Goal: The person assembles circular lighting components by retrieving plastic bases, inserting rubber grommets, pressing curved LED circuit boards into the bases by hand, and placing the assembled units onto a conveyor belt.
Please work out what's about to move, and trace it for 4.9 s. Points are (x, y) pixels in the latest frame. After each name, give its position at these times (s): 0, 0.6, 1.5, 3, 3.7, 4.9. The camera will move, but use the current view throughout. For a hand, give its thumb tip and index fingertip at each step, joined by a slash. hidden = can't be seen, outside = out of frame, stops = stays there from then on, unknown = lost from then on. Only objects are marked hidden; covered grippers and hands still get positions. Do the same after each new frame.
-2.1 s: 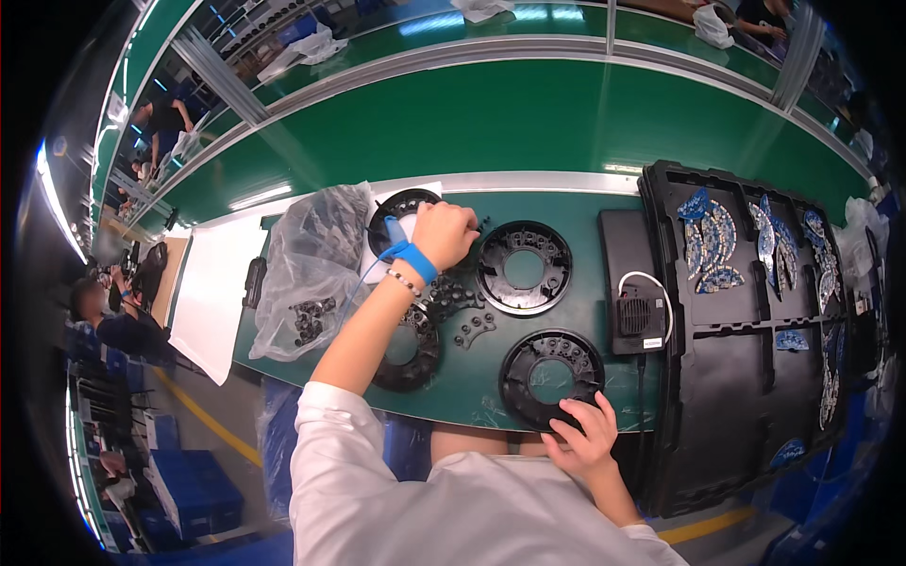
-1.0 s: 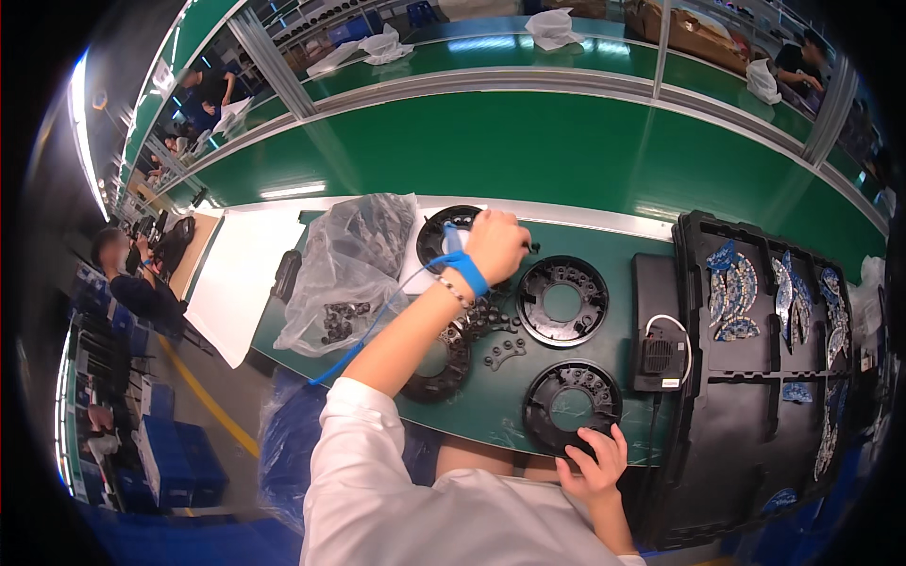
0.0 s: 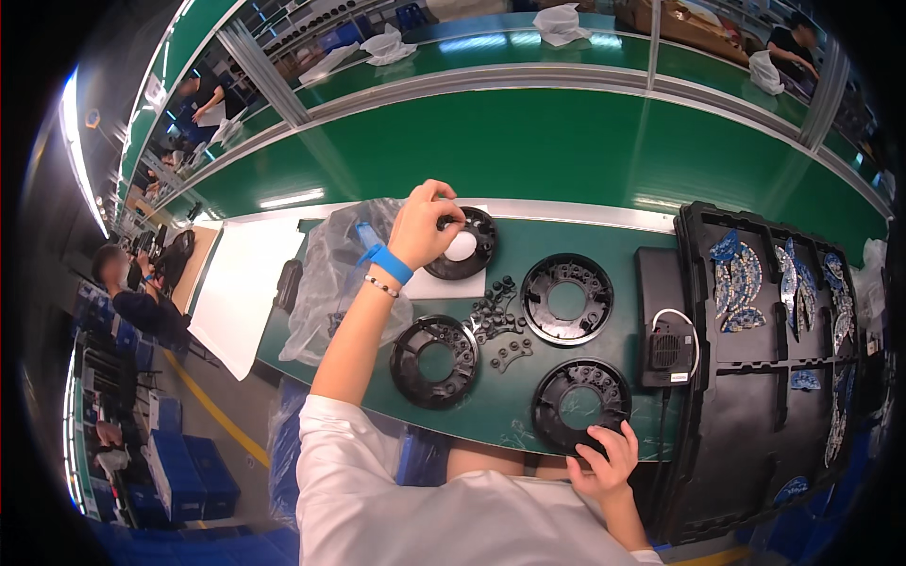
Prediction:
curved blue circuit board: (806, 379) (806, 379) (806, 379) (791, 378) (812, 372) (585, 407)
left hand: (455, 216)/(456, 211) (450, 213)/(450, 210) (462, 230)/(464, 226) (461, 438)/(470, 429) (450, 441)/(456, 434) (554, 423)/(557, 409)
right hand: (572, 455)/(582, 449) (573, 454)/(583, 448) (574, 461)/(583, 454) (795, 390)/(797, 375) (822, 369)/(818, 366) (592, 436)/(622, 378)

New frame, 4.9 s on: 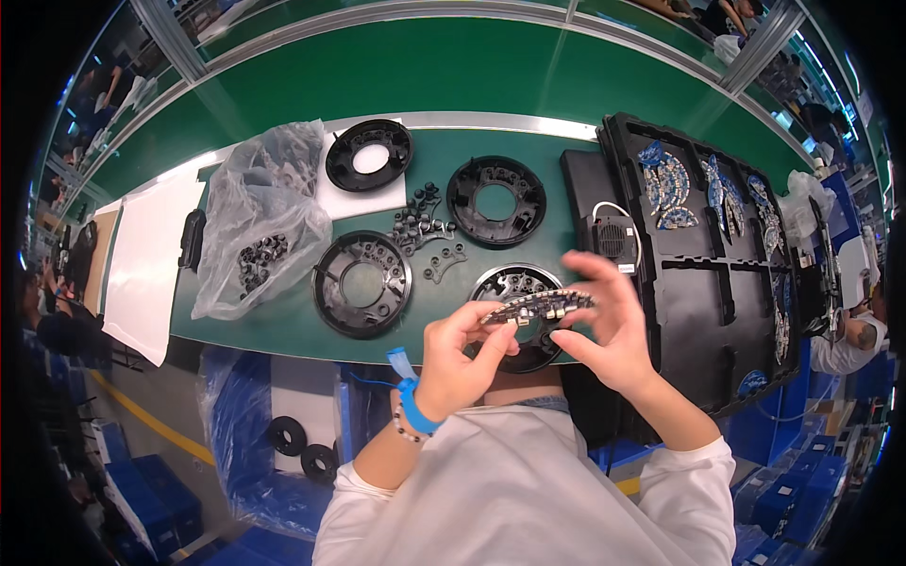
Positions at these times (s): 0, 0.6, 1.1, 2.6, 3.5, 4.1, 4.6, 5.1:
black ring-shaped plastic base: (520, 317) (520, 317) (514, 314) (511, 310) (514, 309) (399, 225) (433, 71) (340, 88)
curved blue circuit board: (538, 306) (542, 282) (524, 273) (512, 271) (526, 272) (354, 155) (425, 45) (346, 70)
left hand: (509, 327)/(508, 313) (493, 325)/(490, 314) (499, 344)/(500, 336) (493, 339)/(495, 333) (473, 326)/(473, 314) (337, 242)/(338, 233) (420, 75)/(414, 77) (479, 157)/(482, 125)
right hand: (556, 333)/(577, 264) (551, 307)/(552, 279) (547, 288)/(547, 279) (535, 298)/(529, 284) (552, 419)/(556, 406) (533, 329)/(532, 324) (522, 342)/(520, 334) (519, 348)/(519, 339)

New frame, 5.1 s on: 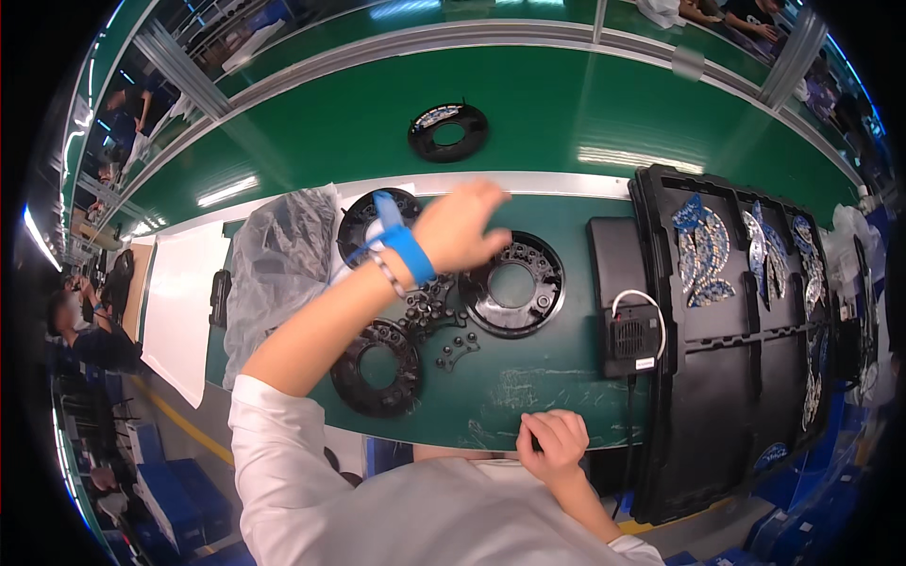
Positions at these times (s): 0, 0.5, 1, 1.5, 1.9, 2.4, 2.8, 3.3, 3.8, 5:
black ring-shaped plastic base: (511, 284) (513, 292) (506, 355) (499, 392) (514, 399) (513, 409) stops
curved blue circuit board: (770, 456) (770, 456) (760, 445) (768, 444) (560, 442) (518, 467) (501, 397) (516, 371) (521, 371) (512, 372)
left hand: (495, 224)/(498, 187) (473, 248)/(471, 238) (461, 322)/(459, 311) (463, 382)/(463, 375) (475, 407)/(478, 377) (512, 455)/(528, 433) (500, 357)/(503, 340) (515, 347)/(515, 334) (502, 350)/(504, 326) (479, 425)/(481, 415)
right hand: (528, 424)/(528, 419) (551, 473)/(554, 467) (752, 458)/(774, 422) (776, 449)/(780, 443) (585, 442)/(587, 436) (535, 451)/(502, 449) (497, 472)/(496, 468) (502, 450)/(499, 440) (502, 450)/(499, 441) (562, 447)/(567, 452)

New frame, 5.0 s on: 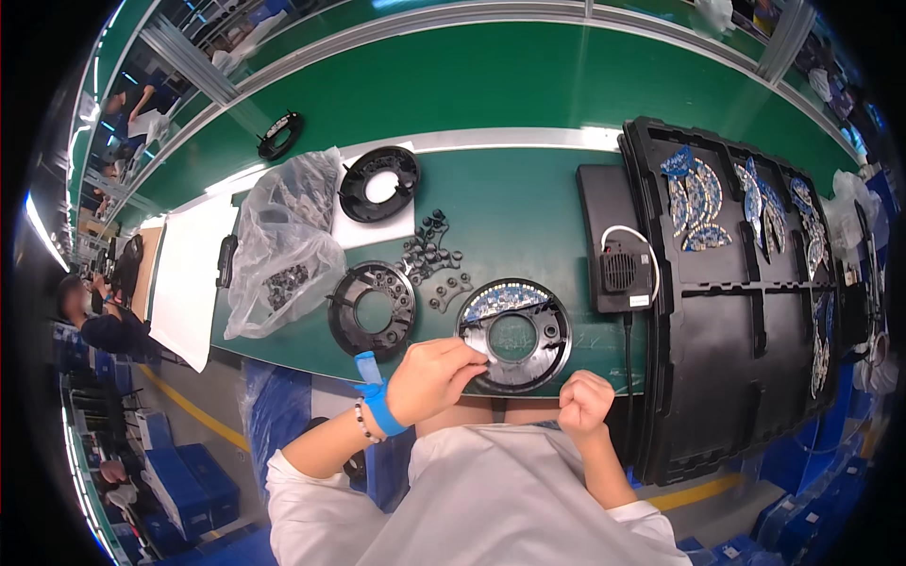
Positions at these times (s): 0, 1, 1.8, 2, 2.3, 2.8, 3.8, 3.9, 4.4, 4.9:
black ring-shaped plastic base: (512, 335) (578, 82) (559, 86) stops
black ring-shaped plastic base: (379, 184) (379, 184) (378, 184) (380, 183) (362, 182) (454, 341) (519, 332) stops
curved blue circuit board: (504, 300) (573, 56) (552, 69) stops
curved blue circuit board: hidden hidden hidden hidden hidden hidden (822, 390) (747, 442) (529, 369) (515, 290)
left hand: (476, 369)/(478, 358) (556, 101)/(556, 94) (353, 176)/(346, 179) (355, 171)/(346, 170) (328, 168)/(329, 176) (382, 297)/(380, 298) (474, 327)/(448, 319) (485, 372)/(456, 327) (488, 364)/(489, 357) (490, 279)/(483, 275)
right hand: (563, 398)/(568, 403) (537, 410)/(546, 413) (548, 387)/(561, 403) (545, 380)/(560, 401) (533, 378)/(548, 397) (658, 421)/(672, 439) (822, 390)/(833, 375) (731, 452)/(759, 427) (511, 415)/(564, 345) (497, 407)/(498, 377)

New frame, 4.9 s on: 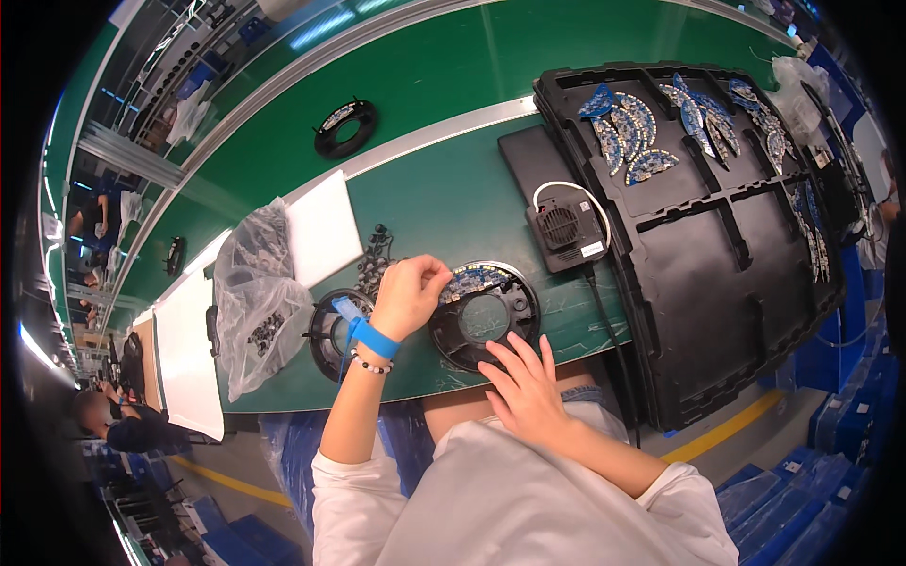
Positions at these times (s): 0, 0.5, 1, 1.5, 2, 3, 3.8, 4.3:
black ring-shaped plastic base: (484, 317) (485, 317) (484, 316) (481, 317) (473, 320) (438, 73) (296, 151) (296, 151)
curved blue circuit board: (473, 280) (473, 281) (474, 278) (464, 282) (450, 288) (409, 67) (281, 155) (281, 155)
left hand: (448, 276)/(441, 275) (457, 285)/(445, 265) (468, 298)/(456, 284) (453, 324)/(447, 304) (441, 319)/(435, 315) (418, 94)/(413, 92) (331, 334)/(318, 307) (375, 380)/(360, 358)
right hand: (493, 396)/(483, 367) (496, 394)/(485, 368) (497, 394)/(486, 367) (499, 395)/(488, 368) (526, 390)/(527, 371) (525, 379)/(515, 373) (536, 362)/(524, 364) (563, 405)/(547, 408)

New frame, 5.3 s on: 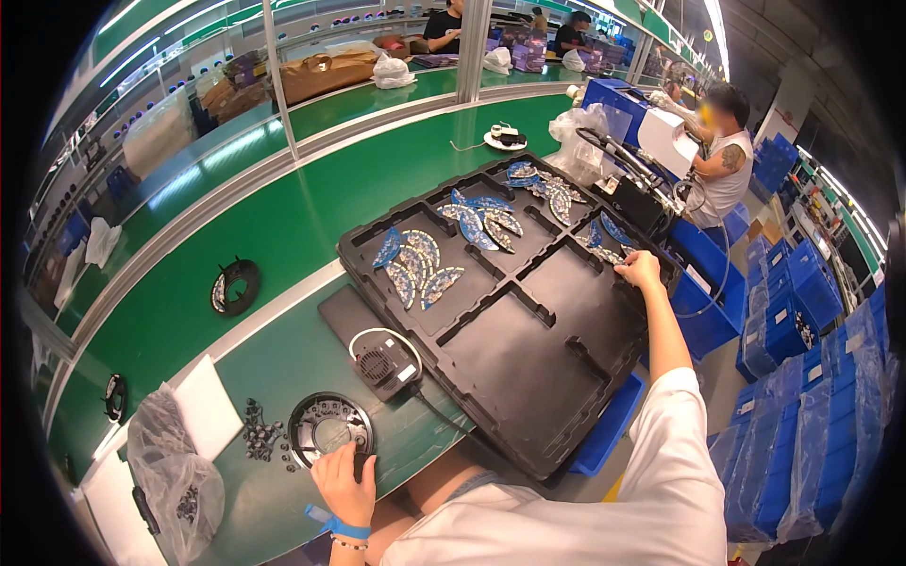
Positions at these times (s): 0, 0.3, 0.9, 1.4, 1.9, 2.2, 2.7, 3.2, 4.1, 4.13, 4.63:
curved blue circuit board: (606, 255) (619, 253) (477, 404) (381, 485) (326, 399) (342, 402) (344, 405) (342, 401) (327, 406) stops
left hand: (372, 462)/(351, 445) (376, 471)/(343, 447) (374, 494)/(338, 470) (357, 483)/(360, 474) (302, 393)/(300, 392) (318, 391)/(313, 397) (334, 417)/(330, 406) (331, 411)/(327, 407) (310, 442)/(297, 425) (309, 443)/(297, 426) (303, 462)/(304, 456)
right hand: (614, 271)/(626, 264) (633, 261)/(648, 255) (495, 412)/(498, 388) (390, 492)/(386, 471) (364, 502)/(353, 488) (372, 500)/(366, 492) (371, 499)/(366, 493) (373, 498)/(368, 492) (376, 497)/(370, 490) (377, 495)/(369, 488) (384, 491)/(371, 483)

